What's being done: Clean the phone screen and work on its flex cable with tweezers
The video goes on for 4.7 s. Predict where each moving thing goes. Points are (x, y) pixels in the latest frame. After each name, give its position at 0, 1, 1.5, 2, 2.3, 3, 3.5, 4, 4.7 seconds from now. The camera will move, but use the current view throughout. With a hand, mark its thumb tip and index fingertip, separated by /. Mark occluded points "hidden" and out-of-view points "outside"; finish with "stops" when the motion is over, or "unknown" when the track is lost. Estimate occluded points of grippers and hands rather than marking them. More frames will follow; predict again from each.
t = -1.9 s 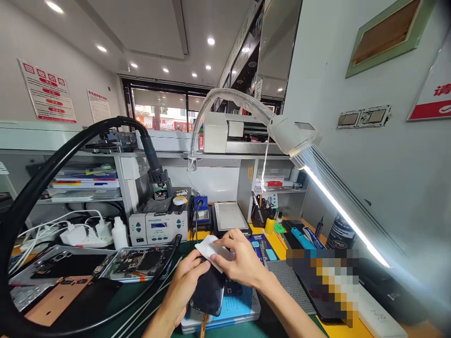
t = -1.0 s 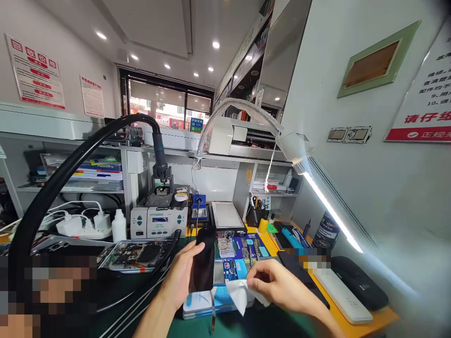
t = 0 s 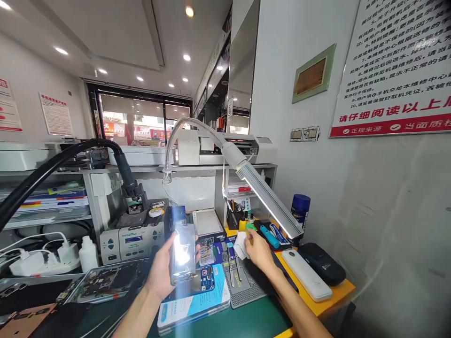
phone screen with orange flex cable: (183, 252) (179, 249) (186, 242) (180, 242) (179, 238) (198, 196) (193, 192) (190, 193) (187, 192)
metal tweezers: (237, 269) (237, 269) (237, 269) (237, 269) (234, 265) (235, 212) (220, 178) (211, 182) (210, 184)
left hand: (182, 234)/(191, 231) (170, 234)/(189, 232) (190, 249)/(197, 241) (187, 248)/(190, 239) (187, 244)/(189, 235) (203, 201)/(205, 196) (197, 194)/(201, 191) (193, 195)/(196, 189) (188, 198)/(197, 191)
right hand: (241, 240)/(243, 234) (185, 264)/(191, 278) (198, 249)/(199, 269) unknown

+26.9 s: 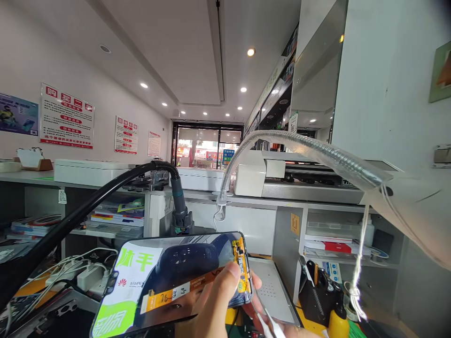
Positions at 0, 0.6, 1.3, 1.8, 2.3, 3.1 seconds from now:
phone screen with orange flex cable: hidden (207, 256) outside outside outside hidden
metal tweezers: hidden (369, 334) outside outside outside outside

